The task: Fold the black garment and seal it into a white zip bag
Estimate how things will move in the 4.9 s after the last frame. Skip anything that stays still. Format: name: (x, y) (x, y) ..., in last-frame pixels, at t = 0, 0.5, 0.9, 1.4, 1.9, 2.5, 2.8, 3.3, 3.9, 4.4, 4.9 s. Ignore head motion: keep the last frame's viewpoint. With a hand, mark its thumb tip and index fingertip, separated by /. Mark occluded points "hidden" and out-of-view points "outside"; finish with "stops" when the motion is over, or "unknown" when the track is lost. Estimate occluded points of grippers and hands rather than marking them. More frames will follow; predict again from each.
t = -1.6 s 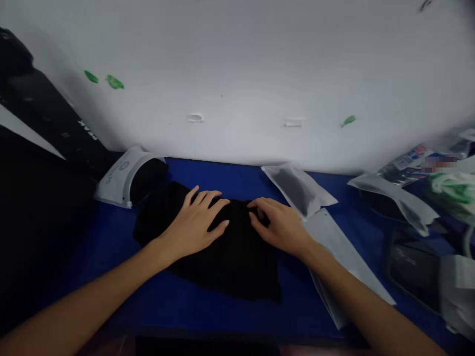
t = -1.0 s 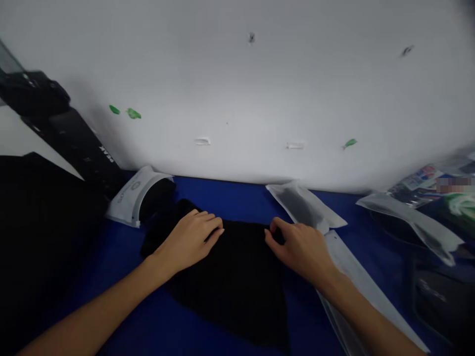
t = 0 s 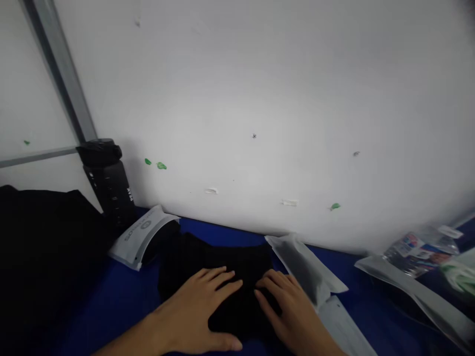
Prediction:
black garment: (226, 285) (228, 277) (227, 265) (231, 273) (233, 273) (235, 274) (232, 276) (235, 280) (239, 269) (240, 268) (249, 280)
left hand: (241, 353)/(244, 283) (219, 324)/(234, 306) (214, 264)/(224, 248) (217, 277)/(232, 276) (218, 276)/(234, 271) (217, 276)/(231, 275) (216, 277)/(228, 272) (223, 281)/(237, 281) (210, 256)/(206, 236) (203, 245)/(197, 250) (243, 318)/(254, 285)
right hand: (261, 291)/(255, 292) (270, 309)/(251, 300) (279, 272)/(276, 251) (284, 292)/(262, 266) (282, 289)/(262, 259) (282, 282)/(266, 263) (272, 276)/(272, 281) (278, 280)/(265, 266) (263, 287)/(254, 264) (247, 308)/(235, 275) (240, 319)/(223, 291)

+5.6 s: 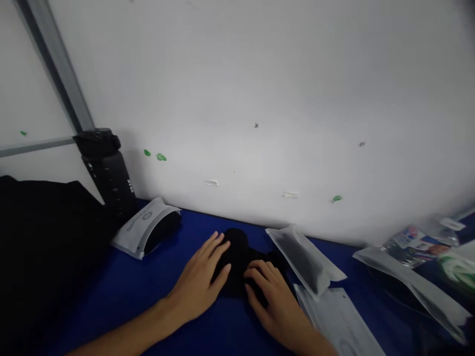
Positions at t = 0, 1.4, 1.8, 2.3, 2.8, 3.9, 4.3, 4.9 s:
black garment: (241, 267) (246, 273) (241, 279) (259, 308) (257, 311) (255, 311) (247, 329) (247, 329)
white zip bag with logo: (338, 322) (338, 322) (338, 322) (338, 322) (338, 322) (300, 303) (299, 305) (296, 307)
left hand: (228, 265)/(231, 243) (218, 298)/(254, 265) (218, 309)/(256, 277) (247, 350)/(271, 330) (248, 352)/(269, 333) (247, 355)/(270, 344) (242, 303)/(246, 304) (240, 295)/(247, 301)
right hand: (250, 284)/(240, 278) (242, 307)/(236, 308) (278, 283)/(277, 287) (291, 288)/(274, 271) (289, 288)/(273, 268) (284, 275)/(278, 274) (252, 303)/(236, 284) (250, 306)/(245, 274)

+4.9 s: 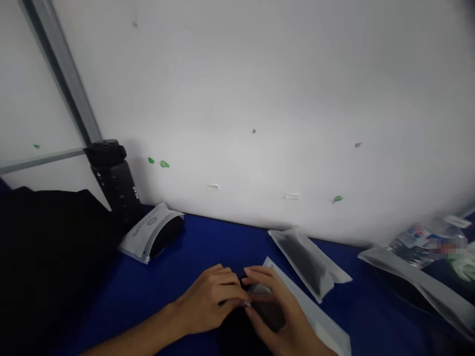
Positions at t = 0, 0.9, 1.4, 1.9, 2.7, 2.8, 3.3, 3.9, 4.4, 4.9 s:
white zip bag with logo: (298, 307) (259, 263) (248, 257) (256, 260) stops
left hand: (244, 297)/(251, 303) (227, 271)/(231, 278) (232, 277)/(235, 281) (236, 277)/(234, 280) (235, 272)/(232, 274) (236, 273)/(232, 276) (232, 274)/(232, 279) stops
right hand: (254, 308)/(248, 276) (277, 276)/(267, 268) (275, 264)/(270, 263) (280, 269)/(279, 276) (273, 276)/(265, 278) (273, 276)/(263, 278) (272, 274)/(262, 275) (270, 278)/(257, 277) (268, 281)/(256, 281) (267, 283)/(254, 283)

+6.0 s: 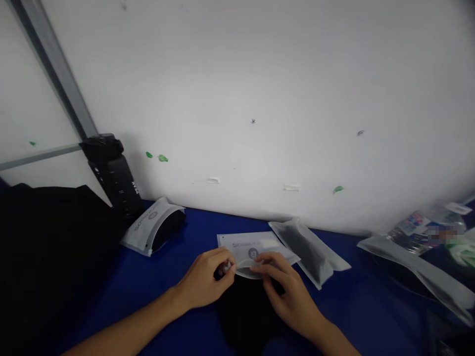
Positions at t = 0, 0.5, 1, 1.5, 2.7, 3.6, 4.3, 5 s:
right hand: (267, 274)/(250, 270) (263, 285)/(246, 285) (261, 281)/(246, 274) (259, 280)/(247, 276) (258, 279)/(248, 276) (258, 280)/(245, 276) stops

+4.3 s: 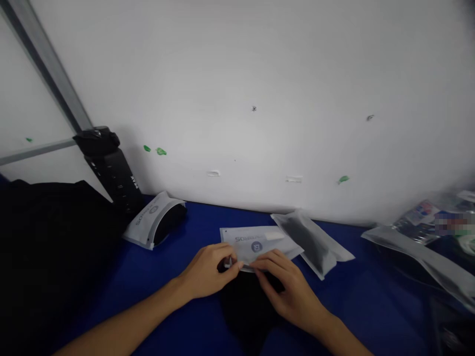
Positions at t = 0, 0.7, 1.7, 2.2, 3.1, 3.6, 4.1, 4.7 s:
black garment: (251, 304) (251, 304) (251, 304) (251, 304) (251, 304) (251, 304) (255, 297) (260, 292)
white zip bag with logo: (258, 246) (258, 247) (260, 248) (261, 248) (260, 241) (252, 241) (242, 232) (232, 229)
left hand: (240, 264)/(235, 268) (240, 265)/(236, 270) (242, 268)/(238, 271) (243, 266)/(241, 270) (227, 241)/(232, 239) (236, 250)/(237, 249) (225, 252)/(239, 256) (217, 251)/(233, 240)
right hand: (259, 271)/(246, 269) (259, 271)/(245, 270) (259, 266)/(255, 261) (255, 274)/(254, 264) (283, 251)/(278, 248) (271, 259)/(258, 250) (245, 320)/(221, 288) (275, 320)/(231, 274)

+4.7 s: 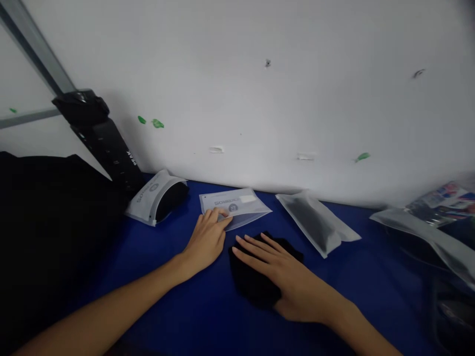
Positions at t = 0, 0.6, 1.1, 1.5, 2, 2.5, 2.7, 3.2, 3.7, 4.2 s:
black garment: (263, 269) (254, 252) (242, 262) (247, 245) hidden hidden hidden (242, 225) (246, 223) (251, 223)
white zip bag with logo: (235, 208) (241, 211) (241, 215) (237, 213) (231, 210) (244, 222) (243, 220) (240, 215) (251, 216) (260, 215)
left hand: (218, 228)/(235, 218) (223, 240)/(246, 225) (236, 251)/(248, 220) (229, 242)/(250, 218) (224, 236)/(257, 219) (226, 247)/(268, 236) (224, 243)/(263, 229) (224, 235)/(249, 211) (233, 225)/(240, 211) (235, 230)/(241, 230)
right hand: (274, 291)/(232, 251) (266, 265)/(237, 238) (259, 271)/(230, 244) (270, 250)/(240, 222) unknown

